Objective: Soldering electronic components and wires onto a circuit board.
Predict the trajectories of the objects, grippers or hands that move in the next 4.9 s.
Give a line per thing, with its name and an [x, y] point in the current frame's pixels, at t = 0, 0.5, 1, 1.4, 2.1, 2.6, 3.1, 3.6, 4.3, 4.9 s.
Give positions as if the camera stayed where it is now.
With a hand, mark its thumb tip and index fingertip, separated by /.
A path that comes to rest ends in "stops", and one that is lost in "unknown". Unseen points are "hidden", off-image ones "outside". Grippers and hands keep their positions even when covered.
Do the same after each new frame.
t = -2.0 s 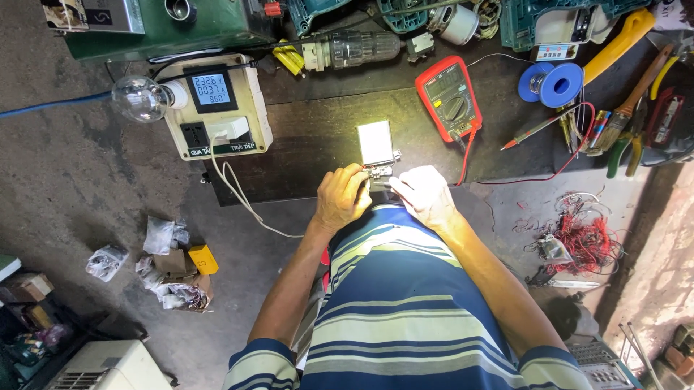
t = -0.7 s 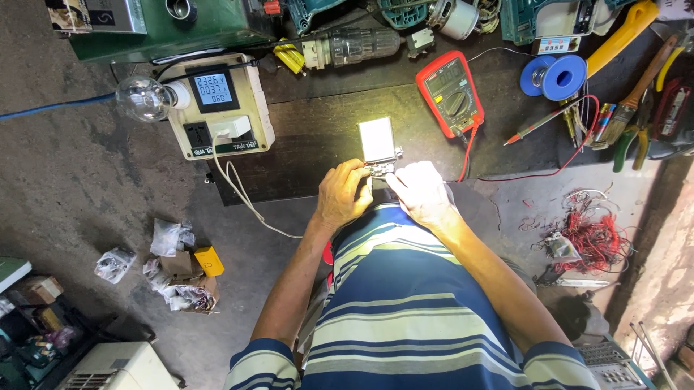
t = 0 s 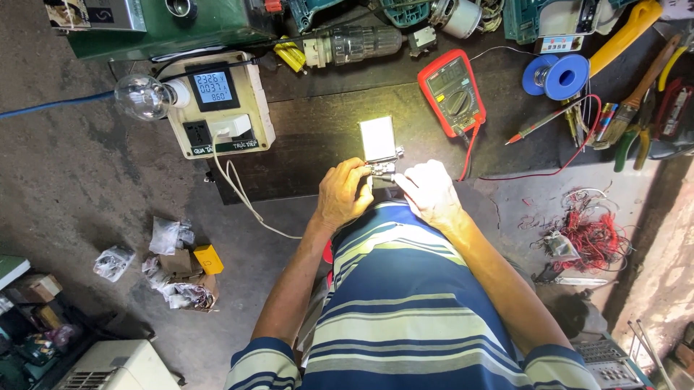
left hand: [367, 185]/[368, 173] [367, 185]/[367, 173] [367, 185]/[367, 173] [367, 184]/[368, 173] [368, 185]/[368, 174] [368, 184]/[368, 173] [368, 185]/[368, 173] [368, 186]/[368, 172] [361, 172]/[359, 164] [363, 168]/[358, 162]
right hand: [401, 191]/[396, 178] [402, 185]/[396, 177] [401, 183]/[400, 173] [407, 180]/[416, 180] [412, 179]/[410, 174] [405, 179]/[407, 176] [405, 178]/[407, 176] [410, 186]/[413, 168] [406, 175]/[412, 161] [383, 172]/[403, 159]

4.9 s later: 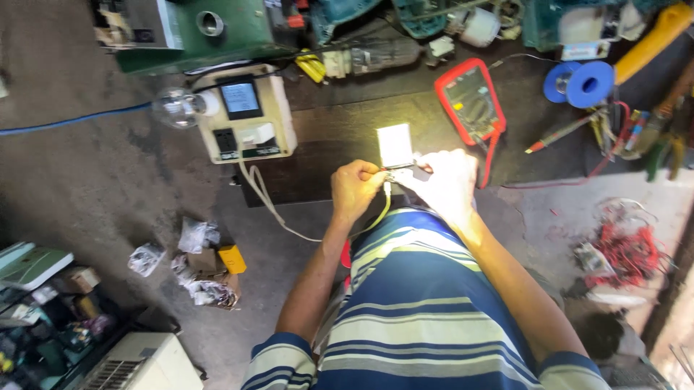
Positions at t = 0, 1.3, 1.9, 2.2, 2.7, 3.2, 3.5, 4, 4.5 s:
right hand: [399, 180]/[419, 168] [398, 186]/[426, 160] [399, 183]/[425, 160] [396, 185]/[424, 160] [400, 182]/[421, 153] [398, 183]/[421, 156] stops

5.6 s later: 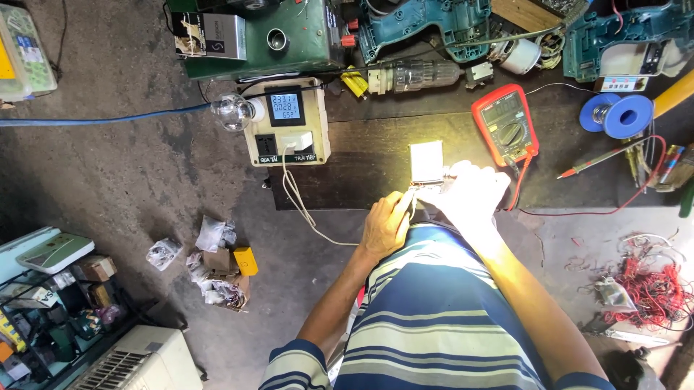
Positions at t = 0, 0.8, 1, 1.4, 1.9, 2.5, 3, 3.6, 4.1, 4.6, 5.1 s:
left hand: [408, 212]/[411, 194] [403, 209]/[402, 200] [401, 207]/[398, 202] [401, 208]/[397, 203] stops

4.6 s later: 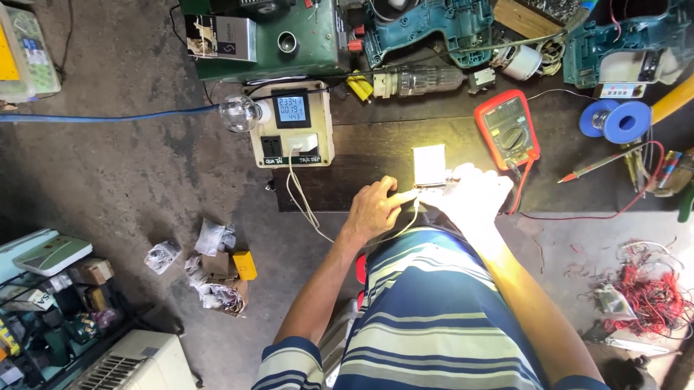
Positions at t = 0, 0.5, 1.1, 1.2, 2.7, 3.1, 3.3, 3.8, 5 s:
left hand: [401, 206]/[396, 206] [404, 207]/[396, 208] [403, 206]/[396, 208] [403, 206]/[396, 208] [413, 207]/[404, 189] stops
right hand: [430, 198]/[459, 179] [432, 190]/[459, 173] [436, 198]/[460, 173] [436, 195]/[460, 171] [430, 198]/[458, 176] [458, 201]/[476, 186] [473, 212]/[488, 198] [485, 247]/[490, 234] [464, 225]/[467, 212]

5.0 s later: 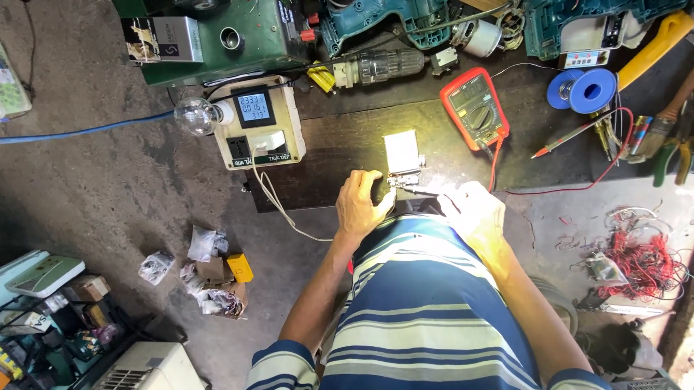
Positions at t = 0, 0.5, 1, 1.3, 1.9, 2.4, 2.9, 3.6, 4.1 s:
black multimeter probe: [427, 192] [429, 190] [427, 190] [426, 189] [431, 187] [434, 187] [440, 188] [442, 190] [453, 190]
left hand: [391, 197]/[380, 178] [393, 198]/[381, 177] [394, 198]/[382, 177] [396, 197]/[386, 181] [399, 197]/[386, 177] [398, 194]/[386, 189] [397, 197]/[387, 194] [398, 195]/[389, 195] [396, 179]/[395, 161]
right hand: [444, 208]/[446, 194] [441, 200]/[446, 191] [440, 197]/[445, 193] [446, 202]/[452, 194] [444, 191]/[449, 197] [447, 191]/[448, 191] [444, 198]/[446, 191] [451, 195]/[451, 197] [451, 199]/[451, 194]

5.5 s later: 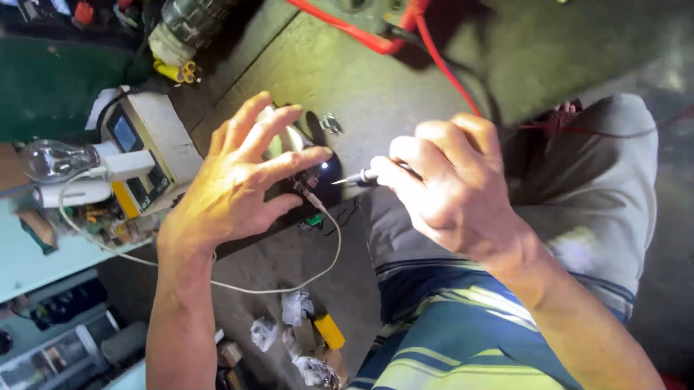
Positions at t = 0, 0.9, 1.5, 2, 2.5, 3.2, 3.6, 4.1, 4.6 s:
black multimeter probe: [372, 175] [360, 184] [362, 183] [360, 186] [362, 181] [340, 187] stops
white USB cable: [233, 288] [233, 288] [233, 288] [205, 288] [206, 285] [206, 284] [210, 283] stops
left hand: [299, 201]/[325, 155] [296, 202]/[320, 157] [311, 207]/[303, 191] [326, 214]/[314, 205] [308, 208]/[294, 196] [311, 201]/[296, 191] [313, 199]/[301, 187] [323, 211]/[306, 190] [327, 211]/[307, 191]
right hand: [377, 162]/[375, 161] [381, 157]/[383, 177] [379, 161]/[380, 174] [382, 163]/[383, 181] [375, 159]/[385, 176] [359, 169]/[368, 185] [368, 173]/[370, 187] [365, 183]/[357, 182] [354, 184]/[355, 184]

